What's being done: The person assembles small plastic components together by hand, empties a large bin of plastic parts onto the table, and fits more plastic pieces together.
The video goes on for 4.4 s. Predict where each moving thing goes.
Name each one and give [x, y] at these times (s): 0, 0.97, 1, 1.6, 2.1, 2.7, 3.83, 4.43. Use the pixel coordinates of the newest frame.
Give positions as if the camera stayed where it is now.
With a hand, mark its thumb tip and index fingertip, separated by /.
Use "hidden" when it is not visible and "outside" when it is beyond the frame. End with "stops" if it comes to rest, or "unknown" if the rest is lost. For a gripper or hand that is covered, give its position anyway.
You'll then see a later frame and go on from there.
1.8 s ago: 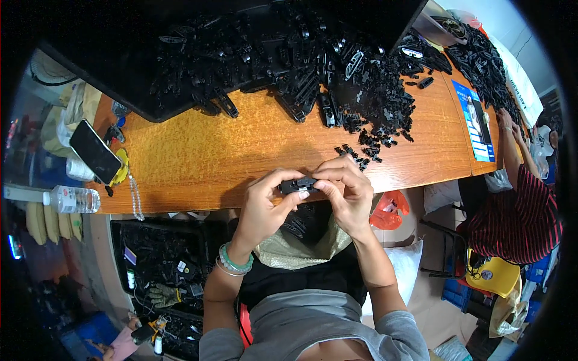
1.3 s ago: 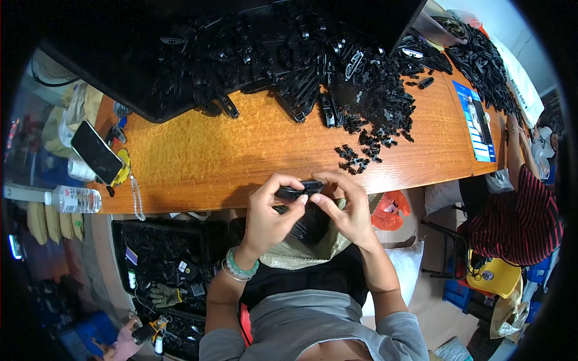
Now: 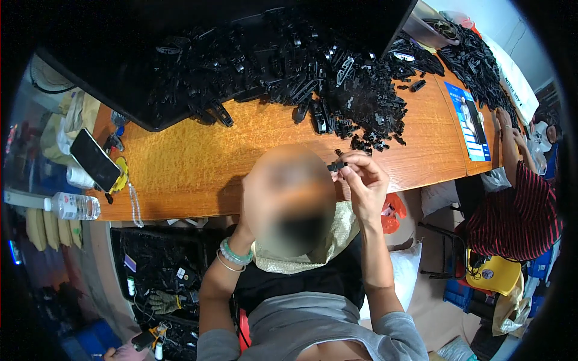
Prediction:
large black plastic bin: [208, 43] [208, 43] [208, 43] [208, 43] [208, 43] [208, 43] [208, 43] outside
heap of black plastic shells: [253, 63] [253, 63] [253, 63] [253, 63] [253, 63] [260, 85] [262, 95] [262, 95]
small black plastic clip: [336, 166] [322, 197] [322, 197] hidden hidden hidden hidden hidden
left hand: [296, 180]/[292, 168] [309, 203]/[313, 193] [309, 204]/[313, 194] [170, 62]/[160, 54] [185, 37]/[178, 38] [254, 50]/[251, 44] unknown
right hand: [343, 168]/[343, 158] [325, 202]/[326, 190] [325, 203]/[327, 191] [484, 344]/[474, 345] [416, 239]/[423, 182] [242, 197]/[238, 163] [366, 11]/outside outside

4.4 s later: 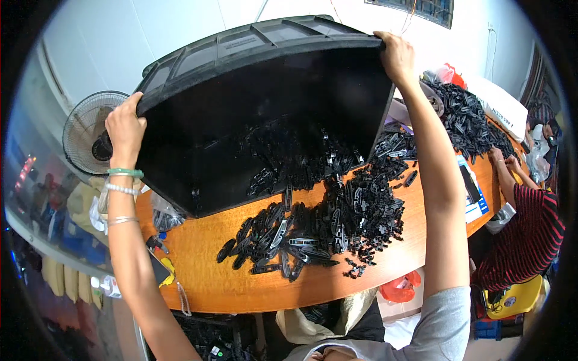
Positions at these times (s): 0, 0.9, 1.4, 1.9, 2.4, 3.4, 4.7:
large black plastic bin: [266, 108] [260, 103] [255, 103] [257, 112] [282, 105] [104, 332] hidden
left hand: [131, 117]/[137, 94] [139, 179]/[117, 157] [106, 114]/[113, 131] [86, 118]/[89, 130] [98, 109]/[90, 118] unknown
right hand: [390, 47]/[376, 30] [401, 49]/[408, 44] [415, 73]/[420, 55] [430, 72]/[432, 52] [474, 76]/[478, 52] [394, 117]/[397, 23] unknown

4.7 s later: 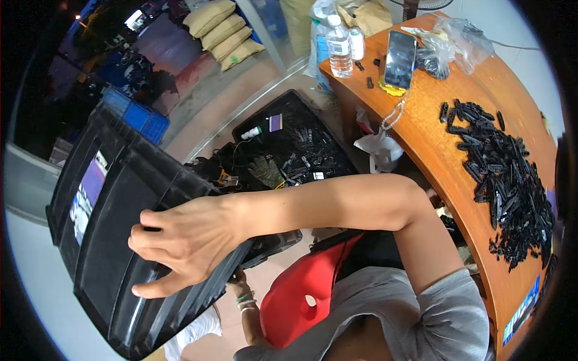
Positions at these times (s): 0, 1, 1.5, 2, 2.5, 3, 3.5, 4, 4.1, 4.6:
large black plastic bin: [131, 230] [184, 251] [218, 211] hidden hidden hidden hidden hidden hidden hidden
black oblong plastic shell: hidden hidden hidden hidden hidden [494, 209] [456, 245] [458, 247] [457, 252] [461, 257]
small black plastic clip: hidden hidden hidden hidden hidden [499, 247] [459, 250] hidden hidden hidden
left hand: [166, 257]/[173, 244] [257, 258]/[264, 260] [301, 246]/[300, 246] [458, 194]/[464, 189] [481, 194]/[490, 190] [489, 210]/[496, 204] [455, 251]/[461, 242] [458, 249]/[458, 245] [458, 244]/[456, 248] [458, 261]/[467, 247]
right hand: [164, 264]/[138, 284] [188, 202]/[168, 191] [373, 236]/[372, 229] [470, 244]/[473, 244] [490, 235]/[491, 231] [497, 255]/[500, 251] [460, 252]/[464, 248] [457, 254]/[463, 251] [459, 256]/[464, 254] [465, 267]/[468, 262]

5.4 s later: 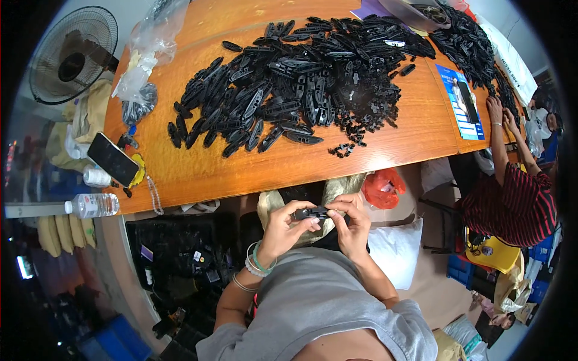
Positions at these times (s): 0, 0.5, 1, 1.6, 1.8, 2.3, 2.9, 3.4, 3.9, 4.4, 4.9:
black oblong plastic shell: [303, 138] [303, 138] [303, 138] [303, 138] [303, 138] [306, 147] [313, 172] [310, 188] [309, 198] hidden hidden
small black plastic clip: hidden hidden hidden hidden hidden [331, 159] [334, 164] [321, 186] hidden hidden hidden
left hand: [313, 218]/[313, 204] [313, 218]/[315, 208] [314, 221]/[314, 211] [306, 217]/[310, 212] [302, 191]/[301, 184] [299, 153]/[297, 145] [303, 178]/[304, 169] [312, 194]/[312, 181] [309, 199]/[314, 191] [276, 140]/[269, 133] [268, 143]/[259, 138]
right hand: [329, 211]/[329, 206] [328, 214]/[329, 208] [326, 215]/[325, 209] [318, 219]/[318, 211] [322, 208]/[321, 202] [338, 165]/[340, 159] [345, 166]/[341, 159] [325, 187]/[324, 180] [321, 200]/[319, 190] [337, 144]/[335, 140] [344, 133]/[338, 126]

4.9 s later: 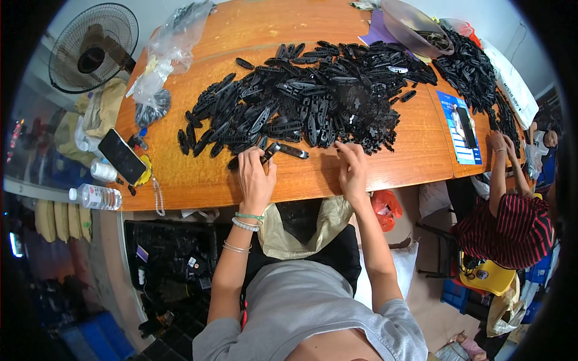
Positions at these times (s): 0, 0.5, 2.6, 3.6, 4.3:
black oblong plastic shell: [269, 153] [299, 188] hidden hidden hidden
black oblong plastic shell: [293, 152] [293, 152] [288, 181] [300, 202] hidden
small black plastic clip: hidden hidden [358, 161] [312, 202] hidden
left hand: [270, 159]/[262, 154] [301, 192]/[299, 179] [289, 187]/[285, 178] [307, 209]/[308, 196] [286, 131]/[287, 124]
right hand: [343, 155]/[337, 148] [329, 187]/[327, 181] [360, 167]/[363, 164] [319, 205]/[320, 197] [338, 166]/[338, 160]

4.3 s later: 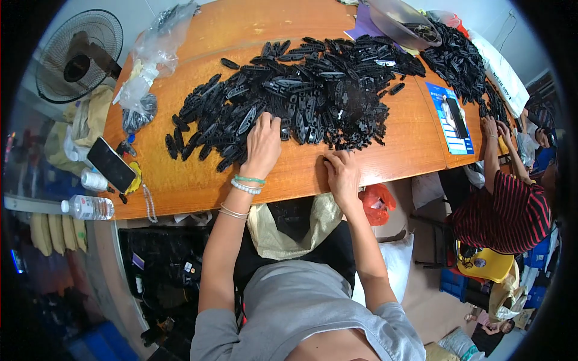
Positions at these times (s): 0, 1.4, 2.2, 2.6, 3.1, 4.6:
black oblong plastic shell: [274, 122] [308, 195] hidden hidden hidden hidden
small black plastic clip: [326, 160] [320, 194] hidden hidden hidden hidden
black oblong plastic shell: hidden [272, 136] [272, 136] [284, 142] [304, 194] hidden
small black plastic clip: hidden hidden hidden [345, 154] [316, 195] hidden
left hand: [274, 130]/[275, 122] [309, 202]/[301, 189] [289, 176]/[291, 170] [283, 152]/[283, 140] [312, 204]/[313, 190] [252, 136]/[234, 126]
right hand: [328, 162]/[328, 156] [327, 194]/[327, 188] [325, 198]/[324, 191] [351, 159]/[351, 154] [321, 200]/[320, 193] [317, 158]/[324, 145]

